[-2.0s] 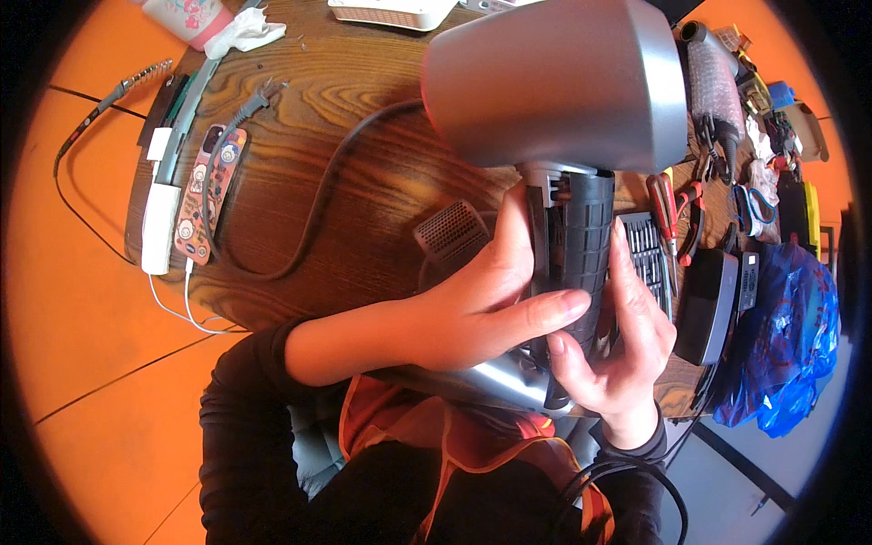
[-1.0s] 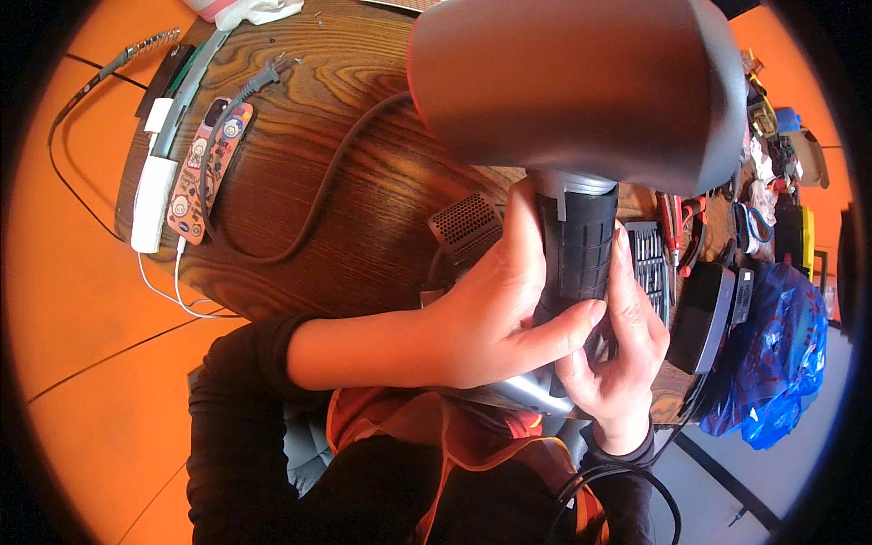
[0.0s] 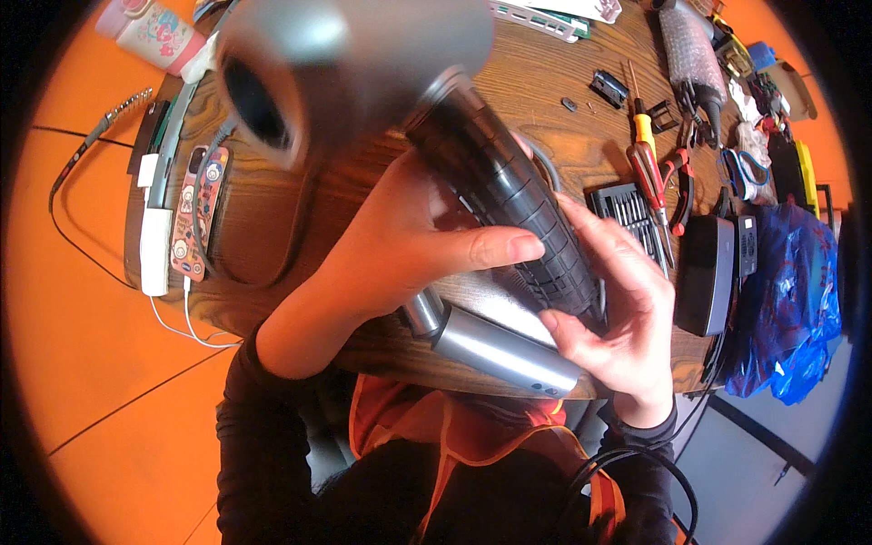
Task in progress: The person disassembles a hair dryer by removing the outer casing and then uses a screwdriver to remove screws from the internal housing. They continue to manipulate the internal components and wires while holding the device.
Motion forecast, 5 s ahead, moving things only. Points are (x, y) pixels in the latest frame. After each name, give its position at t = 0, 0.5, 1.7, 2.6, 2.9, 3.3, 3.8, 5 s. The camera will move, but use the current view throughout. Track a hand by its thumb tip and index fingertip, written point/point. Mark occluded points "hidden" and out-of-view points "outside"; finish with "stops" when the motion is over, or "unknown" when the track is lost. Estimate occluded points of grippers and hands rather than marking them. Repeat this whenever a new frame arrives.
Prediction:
grey and pink hair dryer: (450, 123) (420, 137) (460, 145) (471, 139) (375, 96) (340, 96) (308, 100) (297, 109)
left hand: (529, 253)/(524, 147) (529, 260)/(523, 161) (501, 235)/(520, 133) (552, 247)/(479, 87) (482, 180)/(407, 29) (431, 141)/(389, 28) (412, 127)/(358, 28) (349, 120)/(342, 28)
right hand: (553, 330)/(561, 210) (555, 286)/(593, 217) (532, 310)/(550, 232) (517, 307)/(554, 240) (534, 368)/(550, 208) (527, 310)/(540, 232) (552, 267)/(564, 209) (537, 288)/(556, 220)

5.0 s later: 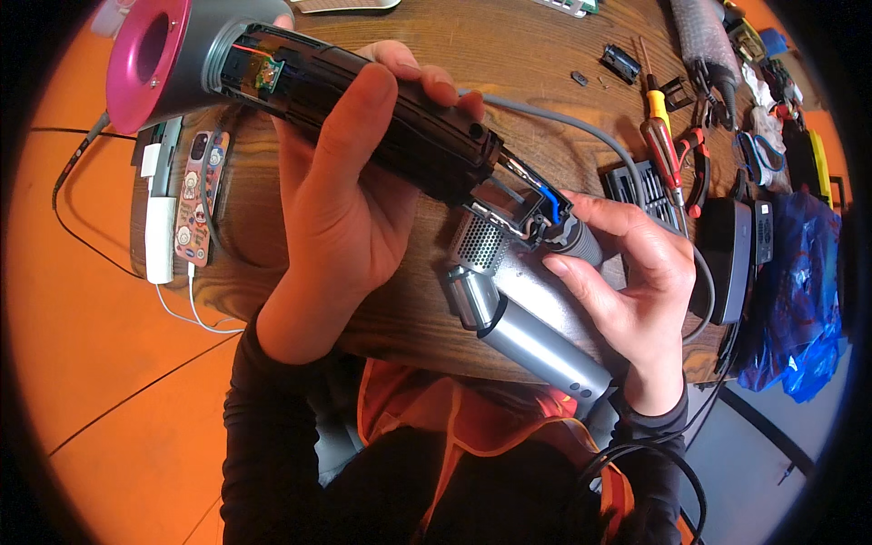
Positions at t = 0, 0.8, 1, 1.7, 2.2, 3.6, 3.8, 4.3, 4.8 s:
grey and pink hair dryer: (286, 82) (352, 74) (349, 69) (454, 89) (357, 108) (391, 95) (385, 103) (382, 106) (383, 97)
red-handled screwdriver: (664, 157) (664, 157) (664, 157) (664, 157) (664, 157) (814, 246) (815, 244) (793, 225) (762, 202)
left hand: (337, 87)/outside (429, 97)/(404, 28) (436, 104)/(393, 27) (544, 188)/(448, 50) (475, 172)/(360, 59) (454, 163)/(393, 62) (442, 160)/(376, 64) stops
right hand: (547, 268)/(567, 195) (535, 248)/(537, 198) (529, 272)/(557, 188) (522, 258)/(549, 179) (592, 314)/(621, 239) (822, 257)/(824, 236) (825, 256)/(832, 254) (801, 230)/(826, 223) (750, 210)/(795, 193)

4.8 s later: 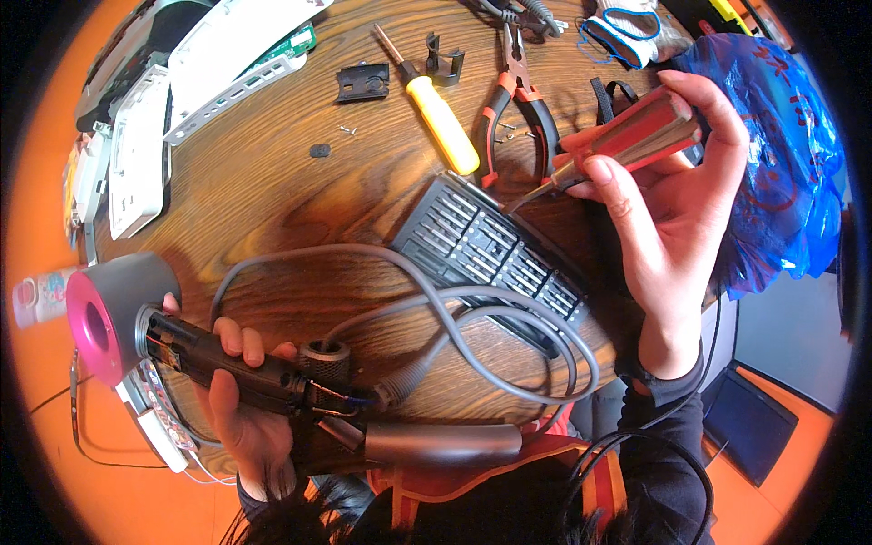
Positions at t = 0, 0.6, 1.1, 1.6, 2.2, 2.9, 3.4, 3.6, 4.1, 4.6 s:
grey and pink hair dryer: (177, 345) (183, 341) (191, 316) (168, 320) (169, 321) (180, 320) (182, 321) (182, 320) (197, 313) (185, 335)
red-handled screwdriver: (613, 147) (640, 148) (678, 115) (591, 191) (491, 270) stops
slim grey precision screwdriver: (497, 207) (497, 207) (497, 207) (480, 217) (504, 220) (371, 78) (376, 60) (400, 70) (387, 87) (397, 54)
black screwdriver bit case: (490, 259) (493, 279) stops
left hand: (218, 381)/(173, 298) (225, 376)/(182, 293) (248, 340)/(188, 269) (207, 341)/(169, 264) (215, 347)/(174, 266) (223, 345)/(182, 263) (231, 345)/(181, 267) (235, 345)/(182, 262) (254, 356)/(190, 267) (255, 377)/(186, 275)
right hand: (606, 164)/(681, 72) (649, 144)/(692, 63) (679, 97)/(728, 37) (538, 233)/(484, 174) (524, 193)/(523, 168) (383, 109)/(391, 88) (396, 85)/(394, 67) (419, 89)/(419, 71) (402, 108)/(407, 90) (404, 78)/(403, 69)

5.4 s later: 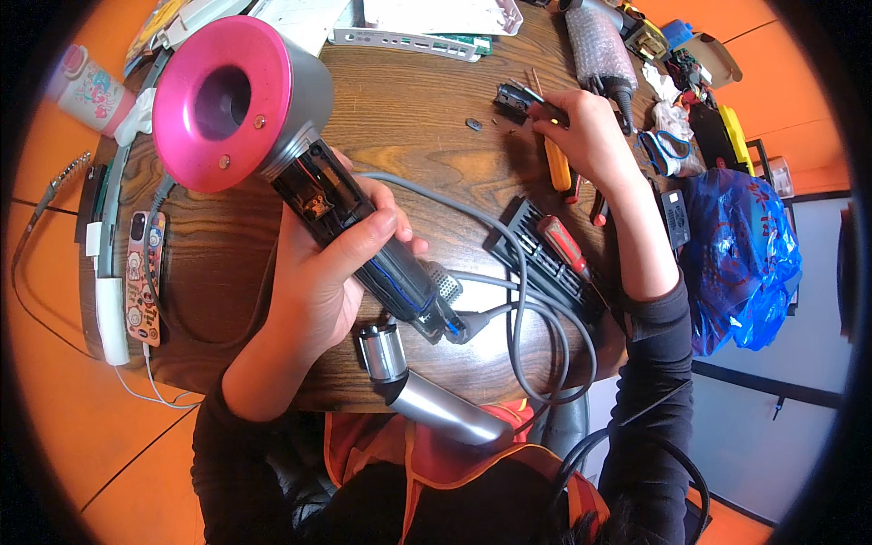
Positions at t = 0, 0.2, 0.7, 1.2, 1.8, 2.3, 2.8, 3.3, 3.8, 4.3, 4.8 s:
grey and pink hair dryer: (316, 191) (320, 188) (345, 191) (359, 193) (358, 190) (351, 185) stops
slim grey precision screwdriver: (548, 109) (535, 117) (547, 88) (481, 174) (517, 152) (541, 146) (517, 162) (517, 162) (524, 158) (521, 155) (518, 161)
tiny silver screw: hidden hidden hidden (386, 231) (403, 215) (399, 205) (400, 205) (396, 207) (391, 196) (390, 200) (388, 205)
left hand: (385, 219)/(346, 161) (384, 218)/(358, 155) (407, 230)/(383, 164) (415, 229)/(392, 170) (410, 223)/(386, 165) (403, 214)/(384, 163) stops
right hand: (537, 124)/(538, 112) (526, 129)/(523, 110) (518, 118)/(521, 117) (435, 221)/(430, 210) (541, 123)/(523, 77) (569, 147)/(518, 116) (520, 142)/(496, 147) (508, 153)/(494, 151) (522, 145)/(506, 140) (522, 142)/(501, 138) (517, 148)/(499, 144)

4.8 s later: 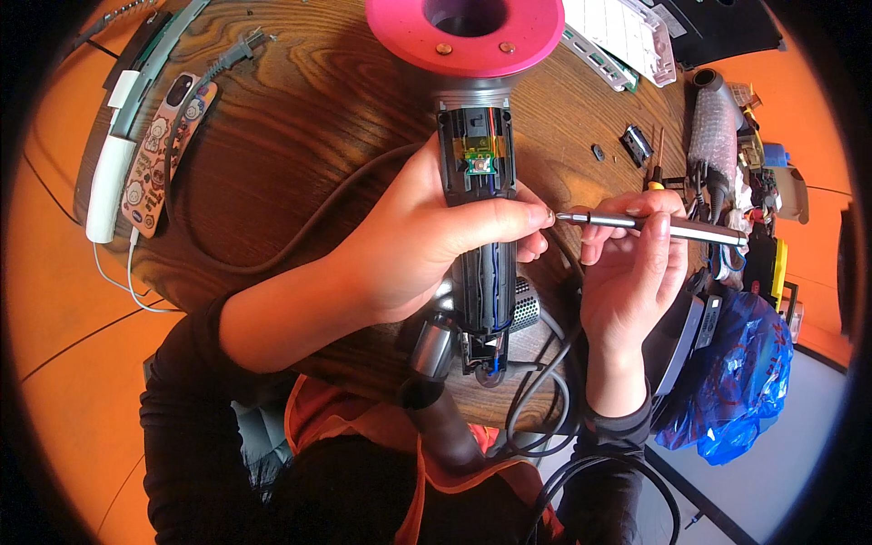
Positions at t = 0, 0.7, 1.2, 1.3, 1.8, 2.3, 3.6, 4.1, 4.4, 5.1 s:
slim grey precision screwdriver: (654, 225) (660, 249) (698, 239) (693, 228) (723, 303) (560, 370) (614, 340) (558, 350) (533, 344) (540, 346)
left hand: (534, 215)/(517, 148) (529, 207)/(516, 146) (531, 211)/(525, 165) (535, 214)/(532, 168) (522, 197)/(519, 155) (508, 188)/(508, 151) (527, 218)/(523, 163) stops
right hand: (660, 213)/(644, 198) (651, 245)/(637, 215) (711, 236)/(689, 212) (709, 225)/(683, 206) (733, 293)/(723, 270) (532, 362)/(553, 366) (586, 297)/(627, 309) (535, 348)/(543, 348) (523, 347)/(524, 344) (521, 339)/(527, 346)

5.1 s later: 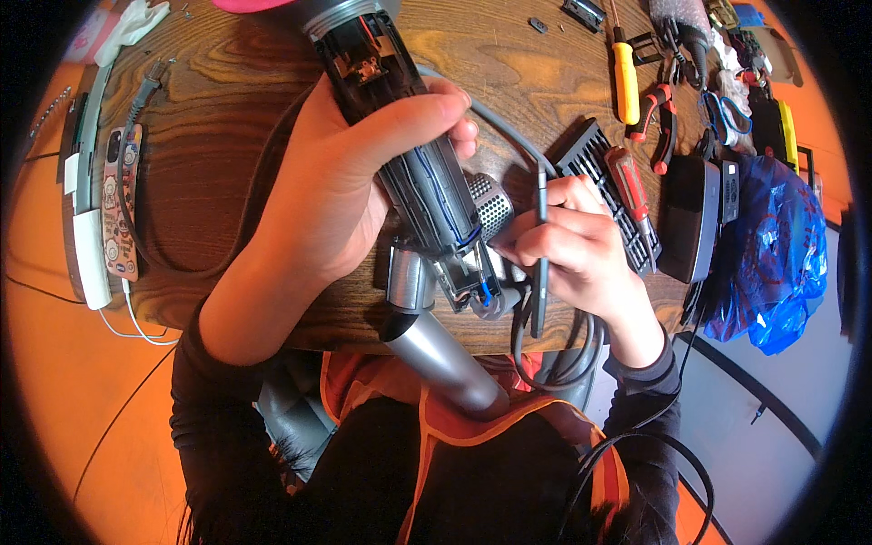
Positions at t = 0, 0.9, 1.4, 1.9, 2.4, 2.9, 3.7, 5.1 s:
grey and pink hair dryer: (371, 68) (406, 87) (404, 83) (407, 88) (407, 88) (407, 85) (444, 91) (450, 95)
slim grey precision screwdriver: (541, 252) (628, 214) (665, 195) (667, 163) (662, 162) (691, 155) (729, 116) (743, 61)
tiny silver screw: hidden (514, 141) (505, 140) (506, 147) (503, 148) (549, 119) (470, 40) (444, 32)
left hand: (446, 106)/(437, 59) (487, 144)/(460, 74) (481, 145)/(457, 71) (481, 154)/(461, 73) (482, 150)/(463, 82) (489, 144)/(466, 76) (528, 200)/(484, 95) (523, 188)/(484, 97)
right hand: (518, 249)/(525, 255) (511, 155)/(602, 173) (614, 193)/(643, 140) (662, 147)/(642, 130) (613, 145)/(626, 128) (670, 130)/(670, 117) (593, 53)/(618, 43) unknown

